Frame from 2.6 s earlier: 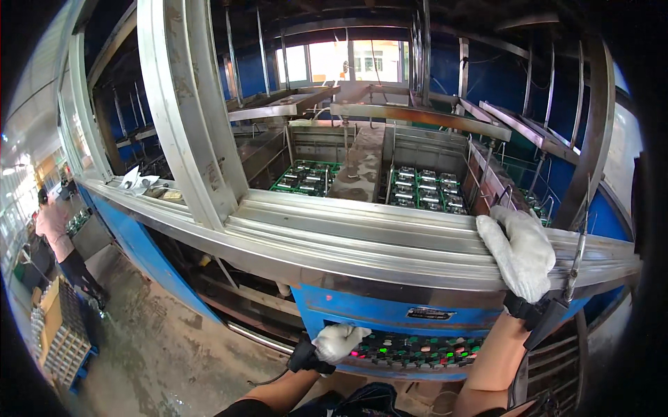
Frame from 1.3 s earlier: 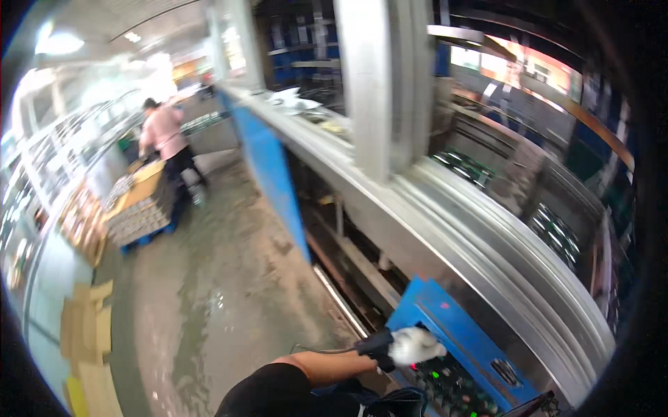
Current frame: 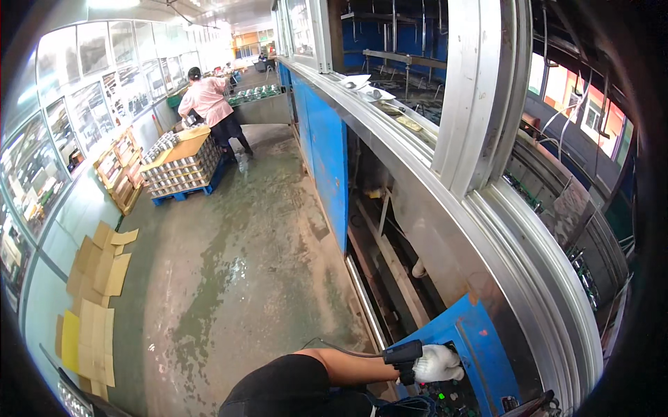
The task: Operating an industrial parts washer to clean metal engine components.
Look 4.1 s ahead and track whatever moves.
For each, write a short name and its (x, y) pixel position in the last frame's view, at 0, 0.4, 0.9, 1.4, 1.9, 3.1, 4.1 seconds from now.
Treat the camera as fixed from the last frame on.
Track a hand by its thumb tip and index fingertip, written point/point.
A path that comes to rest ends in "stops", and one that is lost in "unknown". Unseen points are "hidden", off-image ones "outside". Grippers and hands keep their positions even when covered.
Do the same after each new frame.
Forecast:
right hand: (492, 413)/(496, 410) (494, 413)/(497, 411) (494, 413)/(496, 412) (493, 413)/(495, 413) (492, 412)/(493, 412) outside outside

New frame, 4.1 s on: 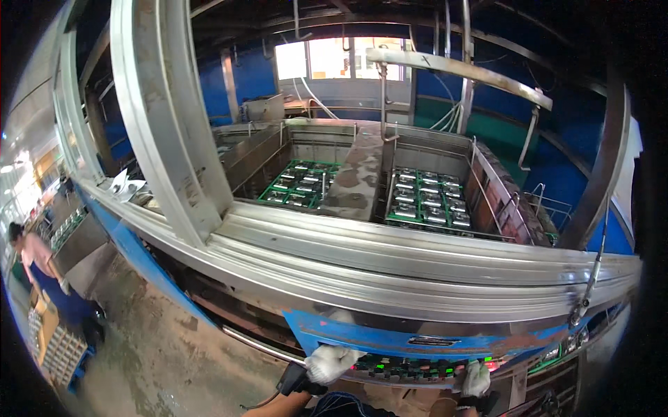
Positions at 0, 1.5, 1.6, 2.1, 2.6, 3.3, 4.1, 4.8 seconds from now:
metal air blow gun with hose: (580, 309) (580, 309) (580, 309) (580, 309) (580, 309) outside outside outside
left hand: (356, 354)/(359, 351) (425, 408)/(437, 392) (442, 404)/(453, 384) (477, 364)/(482, 357) (481, 334)/(479, 346) (473, 340)/(476, 346) (488, 335)/(487, 337) (483, 312)/(479, 315)
right hand: (474, 361)/(471, 369) (462, 364)/(457, 368) (464, 360)/(458, 365) (491, 362)/(495, 364) (553, 272)/(564, 263) outside outside outside

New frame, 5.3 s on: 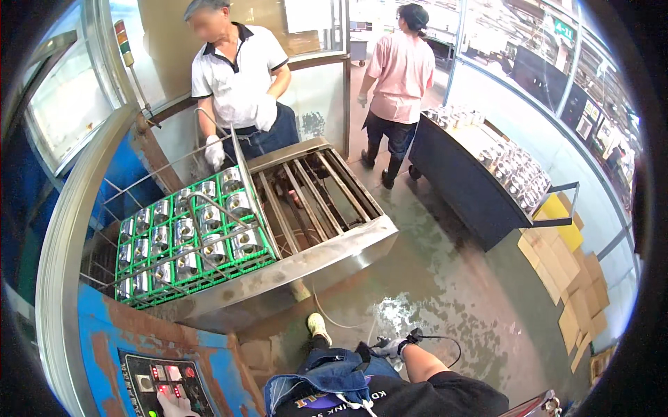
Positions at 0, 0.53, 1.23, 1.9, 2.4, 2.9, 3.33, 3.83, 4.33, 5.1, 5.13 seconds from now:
metal air blow gun with hose: (381, 344) (354, 310) (271, 255) (220, 204) (184, 214) (154, 235) (130, 245) (129, 226) (156, 214) (256, 176) (258, 174)
left hand: (157, 389)/(162, 385) (158, 397)/(172, 399) (165, 406)/(178, 410) (162, 408)/(179, 413) (154, 408)/(171, 414) (152, 411)/(164, 414) (148, 409)/(158, 412) (139, 407)/(150, 411) (126, 398)/(133, 398) (119, 404)/(125, 402) (119, 405)/(125, 403)
right hand: (376, 356)/(384, 357) (347, 319)/(354, 311) (266, 264)/(263, 248) (209, 199)/(224, 201) (189, 219)/(198, 222) (157, 244)/(170, 245) (132, 250)/(141, 255) (130, 232)/(142, 234) (162, 222)/(170, 220) (253, 180)/(264, 183) (254, 179)/(264, 184)

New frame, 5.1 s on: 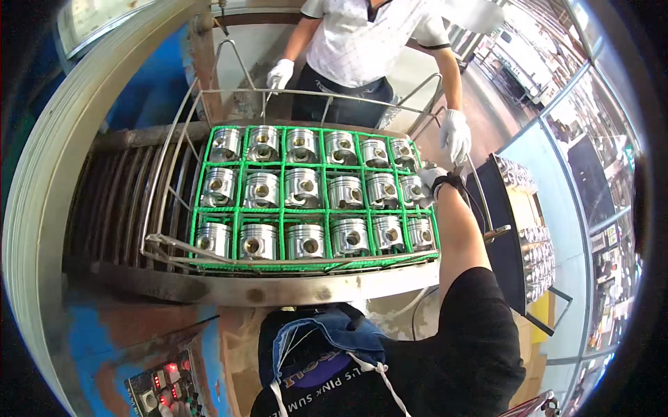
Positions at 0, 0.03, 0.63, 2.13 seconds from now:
metal air blow gun with hose: (425, 168) (429, 168) (392, 160) (421, 259)
left hand: (160, 409)/(163, 400) (159, 408)/(162, 399) (144, 401)/(147, 395) (291, 276)/(284, 248)
right hand: (418, 168)/(424, 176) (420, 169)/(424, 178) (380, 162)/(382, 170) (411, 260)/(410, 265)

